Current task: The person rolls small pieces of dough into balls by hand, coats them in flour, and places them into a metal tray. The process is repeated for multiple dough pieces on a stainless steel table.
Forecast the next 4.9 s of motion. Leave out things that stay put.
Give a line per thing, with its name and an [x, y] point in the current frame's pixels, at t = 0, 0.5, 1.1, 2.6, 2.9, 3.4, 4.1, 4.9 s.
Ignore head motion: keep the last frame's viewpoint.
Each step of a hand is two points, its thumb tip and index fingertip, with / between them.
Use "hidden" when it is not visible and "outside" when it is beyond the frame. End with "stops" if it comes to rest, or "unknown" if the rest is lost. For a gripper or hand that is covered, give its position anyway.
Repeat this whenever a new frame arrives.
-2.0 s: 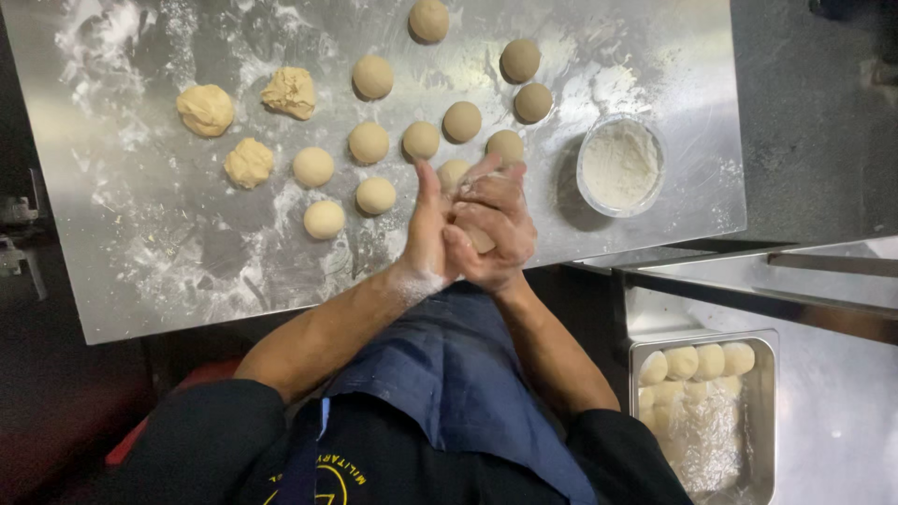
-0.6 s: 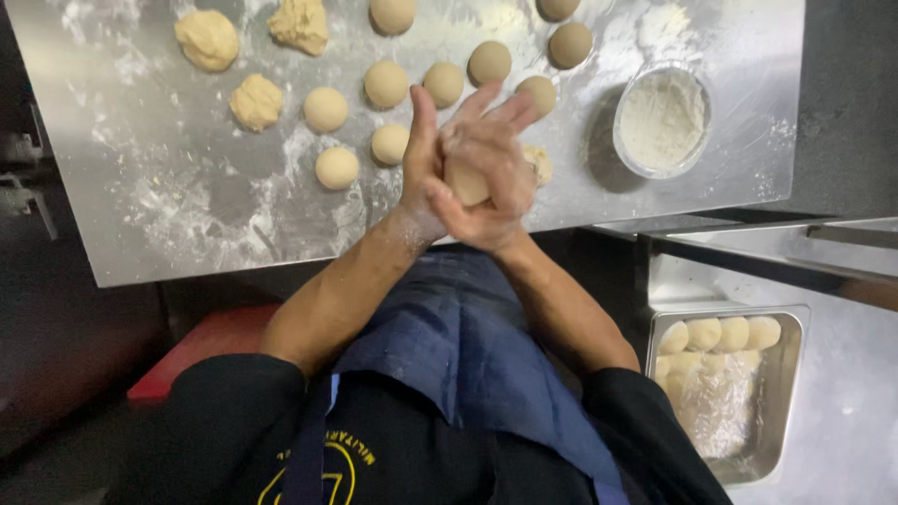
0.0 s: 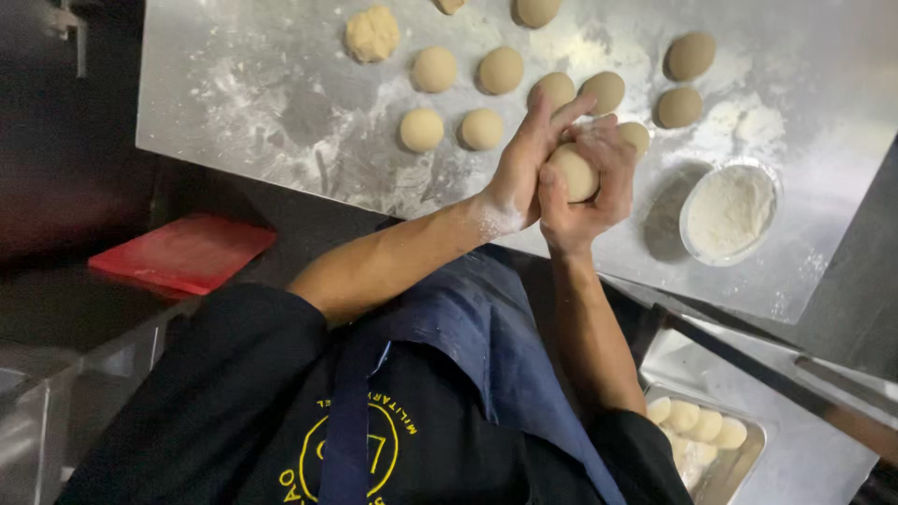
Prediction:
smooth dough ball: [572, 173] [524, 81] [349, 138] stops
pale dough piece: [372, 34] [372, 34] [334, 59] [682, 192] [683, 183] [700, 192] [541, 182] [582, 196]
left hand: [532, 101]/[596, 106] [215, 152]/[245, 121] [216, 208]/[248, 187] [425, 154]/[438, 152] [432, 156]/[445, 156] [469, 172]/[482, 172] [508, 107]/[569, 97] [541, 109]/[625, 85]
right hand: [539, 166]/[571, 145] [498, 126]/[476, 64] [355, 64]/[322, 33] [693, 191]/[704, 188] [689, 195]/[700, 186] [707, 198]/[713, 190] [529, 164]/[543, 150] [584, 208]/[598, 187]

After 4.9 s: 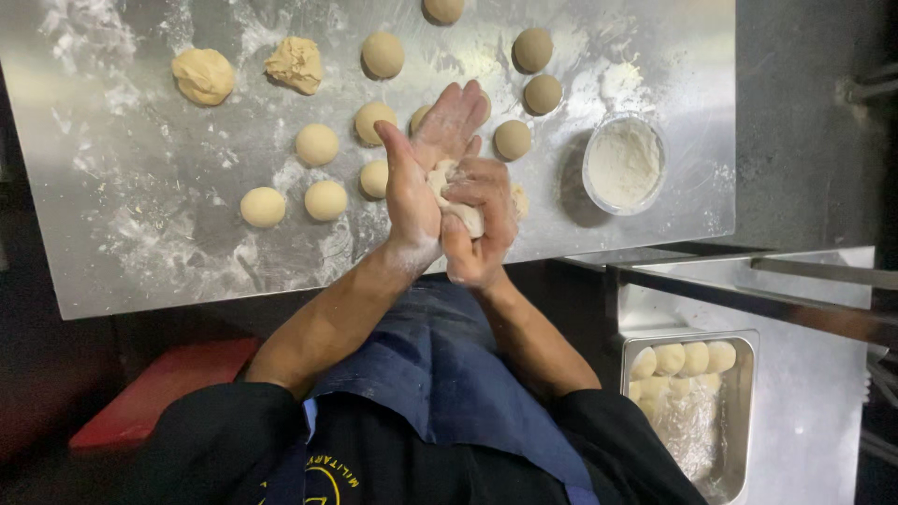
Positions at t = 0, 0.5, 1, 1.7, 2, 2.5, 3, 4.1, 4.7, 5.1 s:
pale dough piece: [456, 196] [472, 183] [459, 188] [404, 181] [420, 206] [451, 200] [458, 204] [473, 198] [464, 215] [457, 234]
left hand: [386, 135]/[464, 87] [414, 122]/[473, 95] [469, 201]/[467, 149] [444, 192]/[412, 182] [437, 196]/[432, 194] [405, 138]/[465, 123] [365, 131]/[470, 105] [388, 146]/[480, 122] [382, 149]/[471, 116] [388, 155]/[460, 113]
right hand: [459, 207]/[459, 185] [481, 195]/[483, 179] [459, 210]/[468, 171] [591, 191]/[584, 177] [521, 198]/[534, 187] [468, 174]/[463, 164] [435, 197]/[434, 190] [442, 201]/[446, 193] [440, 207]/[442, 200] [434, 206]/[441, 195]

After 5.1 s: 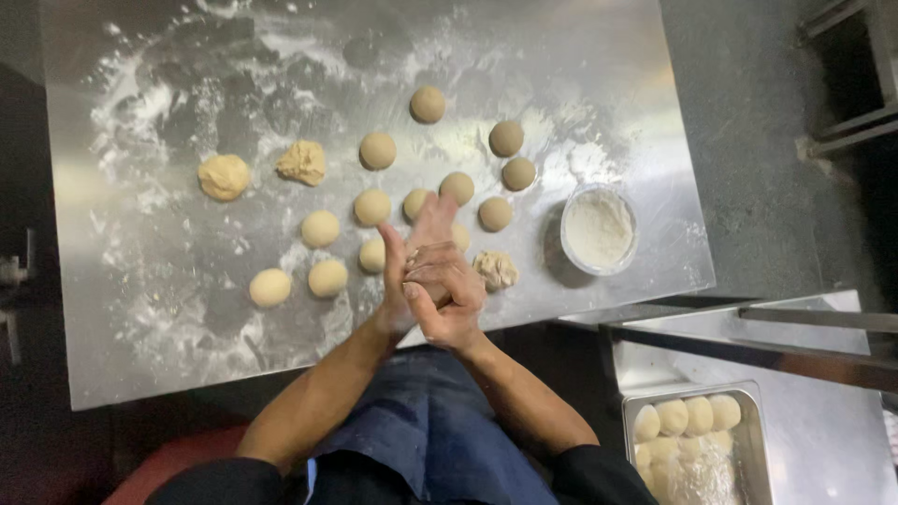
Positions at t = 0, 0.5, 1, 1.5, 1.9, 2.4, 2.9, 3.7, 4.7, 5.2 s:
pale dough piece: [436, 292] [432, 305] [439, 299] [451, 278] [440, 272] [426, 270] [416, 262] [416, 268] [403, 256] [390, 240]
left hand: [372, 227]/[433, 189] [365, 227]/[438, 194] [369, 211]/[445, 187] [384, 211]/[461, 197] [377, 203]/[457, 191] [355, 214]/[438, 194] [351, 222]/[429, 200] [359, 215]/[441, 200] [339, 208]/[414, 186] [331, 197]/[386, 190]
right hand: [414, 268]/[420, 258] [413, 275]/[414, 269] [419, 280]/[422, 272] [420, 279]/[424, 274] [407, 269]/[424, 250] [394, 267]/[413, 240] [384, 270]/[403, 240] [383, 279]/[405, 240] [437, 260]/[443, 241] [418, 269]/[413, 261]

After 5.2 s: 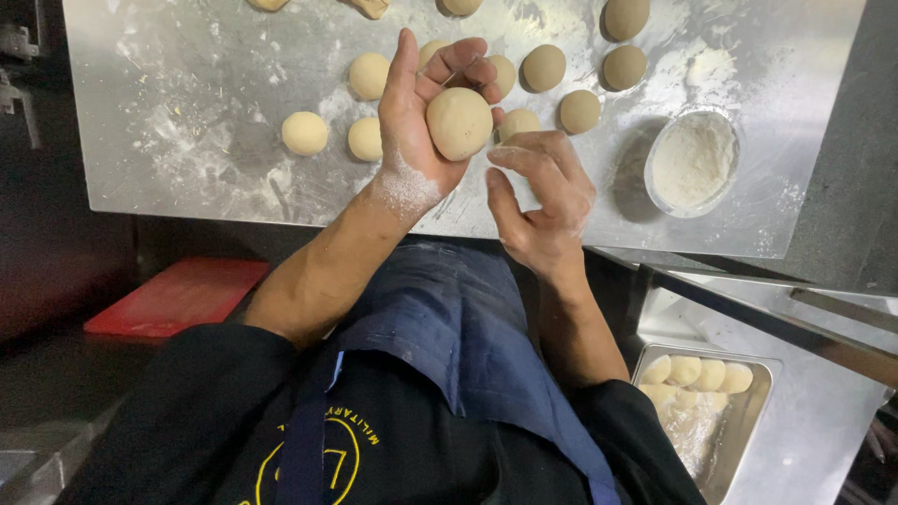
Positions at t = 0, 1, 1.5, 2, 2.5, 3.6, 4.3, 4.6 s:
pale dough piece: [459, 123] [460, 127] [456, 130] [450, 134] [443, 143] [527, 185] [519, 219] [526, 214]
left hand: [399, 39]/[473, 51] [405, 44]/[474, 61] [411, 40]/[474, 63] [409, 50]/[467, 71] [427, 62]/[471, 92] [520, 109]/[573, 134] [500, 93]/[580, 107] [499, 99]/[585, 118]
right hand: [491, 173]/[492, 162] [480, 154]/[490, 140] [470, 199]/[476, 195] [529, 187]/[516, 180] [586, 271]/[592, 268] [590, 227]/[596, 214] [499, 186]/[522, 173] [498, 191]/[522, 179]

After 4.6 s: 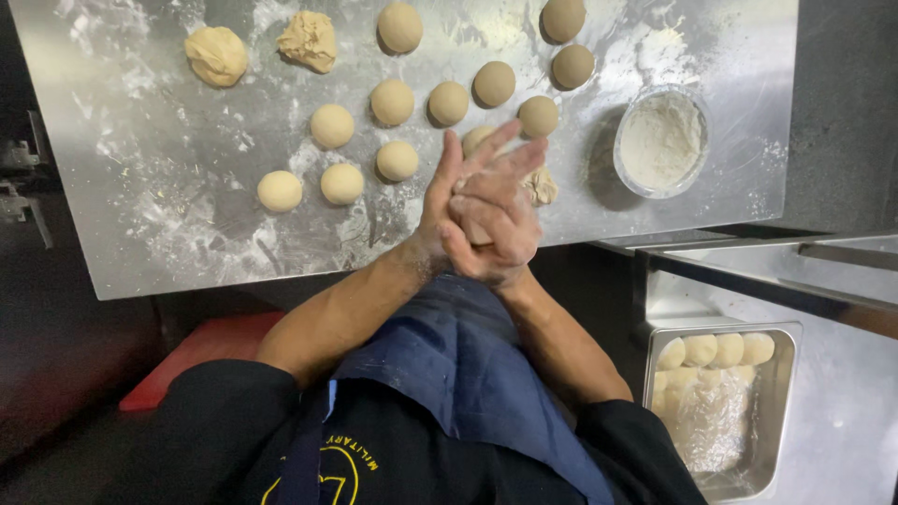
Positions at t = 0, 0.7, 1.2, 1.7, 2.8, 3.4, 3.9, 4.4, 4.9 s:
pale dough piece: [478, 226] [471, 215] [425, 186] [244, 95] [269, 133] stops
rough dough lump: [307, 41] [307, 41] [307, 41] [307, 41] [658, 80] [644, 126] [623, 137] [633, 145] [522, 146]
left hand: [427, 124]/[520, 122] [432, 128]/[511, 131] [354, 138]/[407, 119] [155, 276]/[182, 251] [244, 201]/[274, 193] [316, 180]/[341, 176] [315, 180]/[340, 175] [321, 185]/[344, 179] [454, 130]/[493, 116]
right hand: [448, 210]/[465, 194] [449, 209]/[467, 189] [416, 161]/[409, 153] [197, 125]/[193, 90] [660, 88]/[671, 54] [642, 136]/[647, 123] [626, 144]/[634, 139] [637, 143]/[643, 129] [532, 151]/[533, 135]

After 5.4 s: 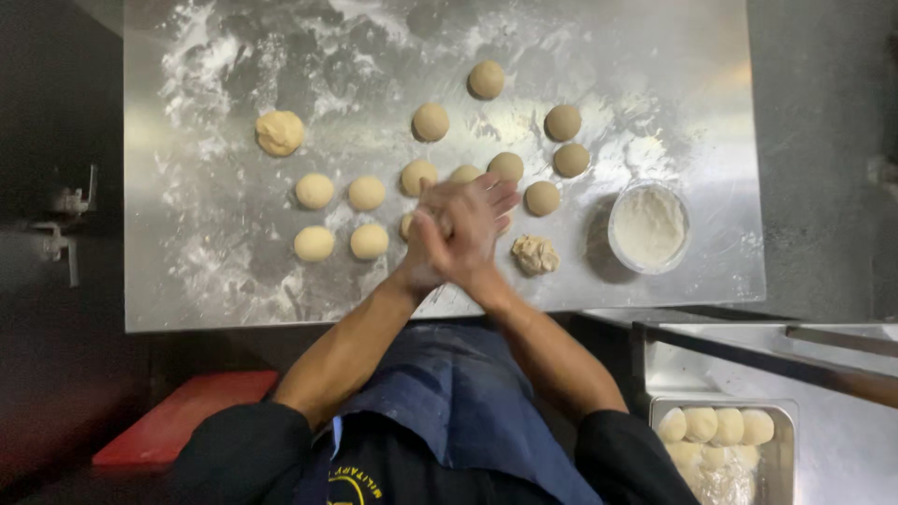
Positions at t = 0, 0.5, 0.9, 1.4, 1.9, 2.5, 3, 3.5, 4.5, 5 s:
rough dough lump: [446, 222] [447, 235] [463, 240] [449, 217] [466, 215] [468, 215] [469, 254] [426, 225] [440, 250] [465, 258]
left hand: [406, 171]/[477, 163] [391, 189]/[458, 144] [411, 186]/[459, 140] [385, 182]/[461, 150] [392, 178]/[471, 145] [493, 235]/[481, 180] [466, 236]/[463, 228] [456, 239]/[443, 231] [371, 164]/[466, 134] [397, 174]/[476, 151]
right hand: [412, 206]/[424, 196] [445, 236]/[442, 221] [459, 229]/[456, 228] [458, 232]/[451, 223] [444, 222]/[449, 209] [494, 215]/[498, 190] [467, 256]/[463, 253] [525, 245]/[534, 240] [431, 215]/[440, 204] [446, 235]/[449, 220]

